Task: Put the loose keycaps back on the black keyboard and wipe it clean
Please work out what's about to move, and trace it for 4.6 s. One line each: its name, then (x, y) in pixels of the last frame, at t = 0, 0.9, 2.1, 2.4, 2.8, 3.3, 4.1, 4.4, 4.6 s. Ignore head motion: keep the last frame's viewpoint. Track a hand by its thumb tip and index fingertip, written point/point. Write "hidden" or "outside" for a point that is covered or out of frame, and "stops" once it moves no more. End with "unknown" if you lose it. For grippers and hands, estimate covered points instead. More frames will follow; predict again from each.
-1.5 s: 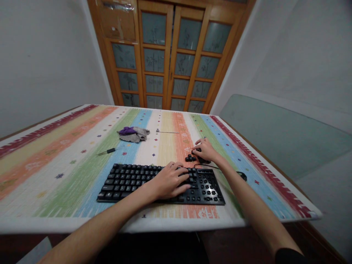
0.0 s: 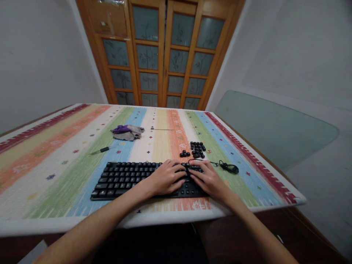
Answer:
black keycap: hidden hidden (193, 149) (194, 148) (189, 154) (192, 164) (192, 186) stops
left hand: (184, 182)/(186, 177) (191, 187)/(190, 177) (185, 183)/(185, 177) (185, 183)/(185, 176) (183, 182)/(184, 175) (184, 182)/(186, 177) (189, 197)/(193, 196) stops
right hand: (193, 175)/(187, 172) (190, 179)/(185, 172) (195, 148)/(192, 150) (196, 148)/(192, 148) (190, 155)/(189, 156) (195, 165)/(193, 164) (196, 192)/(192, 193) (196, 191)/(193, 186) (196, 192)/(194, 188)

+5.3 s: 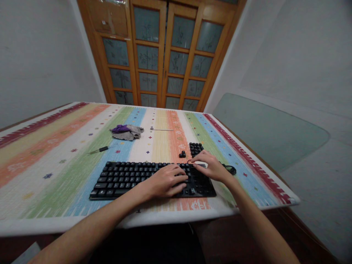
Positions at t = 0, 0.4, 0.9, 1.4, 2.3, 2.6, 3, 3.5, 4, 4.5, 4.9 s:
black keycap: (183, 152) (183, 152) (186, 150) (187, 177) (186, 181) (186, 181) (186, 181) (185, 181) (186, 181) hidden hidden
left hand: (186, 186)/(189, 182) (179, 176)/(186, 163) (178, 174)/(184, 161) (179, 177)/(187, 168) (178, 188)/(186, 189) (178, 189)/(185, 189) (178, 189)/(186, 188) (178, 188)/(185, 188) (179, 188)/(186, 188) (182, 190)/(185, 188) (185, 190)/(186, 189)
right hand: (194, 164)/(191, 165) (187, 152)/(180, 154) (187, 151)/(184, 153) (190, 184)/(186, 177) (190, 186)/(184, 182) (190, 186)/(184, 183) (190, 186)/(185, 184) (188, 186)/(183, 185) (189, 185)/(186, 184) stops

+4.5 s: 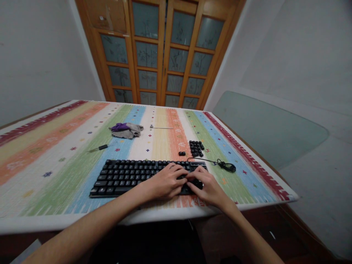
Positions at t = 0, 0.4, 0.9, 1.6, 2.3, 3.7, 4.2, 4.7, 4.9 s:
black keycap: (180, 154) (180, 154) (179, 153) (179, 156) (181, 188) (181, 187) (181, 187) hidden hidden
black keycap: (184, 154) (184, 154) (183, 153) (184, 153) (185, 164) (184, 187) stops
left hand: (182, 187)/(185, 185) (184, 188)/(185, 187) (178, 153)/(181, 152) (176, 158)/(179, 158) (180, 192)/(182, 189) stops
right hand: (189, 182)/(186, 181) (189, 182)/(186, 182) (187, 153)/(185, 153) (187, 153)/(185, 155) (186, 165)/(184, 167) (185, 190)/(182, 193) stops

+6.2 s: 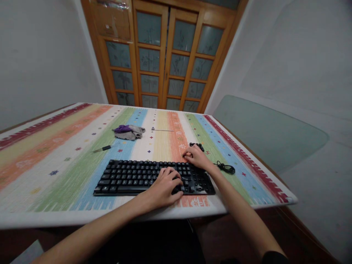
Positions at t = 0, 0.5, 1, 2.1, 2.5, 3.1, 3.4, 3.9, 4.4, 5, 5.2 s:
black keyboard: (155, 177) (155, 177) (155, 177) (155, 177) (155, 177) (155, 177) (155, 177) (152, 179) (148, 178) (145, 176) (145, 176)
black keycap: (184, 155) (183, 159) (181, 155) (191, 185) (189, 187) (189, 188) hidden hidden hidden hidden hidden
left hand: (182, 193)/(182, 188) (182, 193)/(183, 188) (182, 188)/(183, 183) (187, 192)/(188, 189) (187, 192)/(188, 190) (188, 192)/(187, 191) (189, 193)/(187, 192) (186, 192)/(183, 190) (180, 190)/(178, 191) (179, 188)/(177, 186) (182, 181)/(181, 180)
right hand: (186, 157)/(183, 158) (184, 158)/(181, 159) (182, 156)/(179, 158) (193, 186)/(190, 185) (190, 190)/(187, 190) (192, 192)/(186, 191) (191, 192)/(190, 195) (193, 193)/(190, 188) (187, 193)/(183, 189) (203, 151)/(200, 152) (200, 144)/(197, 146)

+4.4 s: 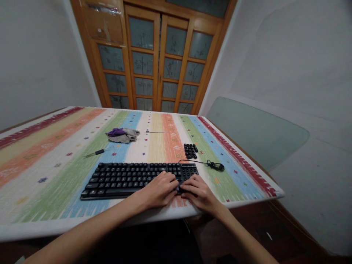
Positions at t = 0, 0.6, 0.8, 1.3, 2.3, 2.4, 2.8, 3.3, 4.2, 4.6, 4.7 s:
black keycap: hidden hidden hidden (185, 145) (180, 165) (180, 165) (180, 166) (180, 167) (180, 167) hidden hidden
left hand: (175, 191)/(174, 191) (174, 189)/(172, 186) (177, 182)/(176, 181) (174, 176)/(173, 175) (175, 177)/(176, 174) (175, 177)/(177, 173) (178, 179)/(181, 171) (179, 180)/(183, 171) (181, 182)/(182, 171) (184, 184)/(181, 175) (184, 184)/(180, 175)
right hand: (182, 193)/(178, 190) (196, 151)/(194, 152) (194, 145)/(192, 146) (189, 145)/(184, 147) (183, 168)/(181, 165) (182, 168)/(180, 166) (183, 169)/(180, 167) stops

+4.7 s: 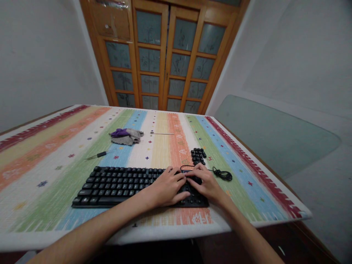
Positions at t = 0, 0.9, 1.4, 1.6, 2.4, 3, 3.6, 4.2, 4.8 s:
black keycap: hidden hidden hidden hidden (195, 150) (192, 166) (191, 174) stops
right hand: (188, 178)/(183, 176) (206, 158)/(203, 155) (206, 158)/(204, 157) (207, 156)/(204, 155) (197, 149)/(194, 150) (194, 166)/(191, 163) (193, 178)/(187, 174) stops

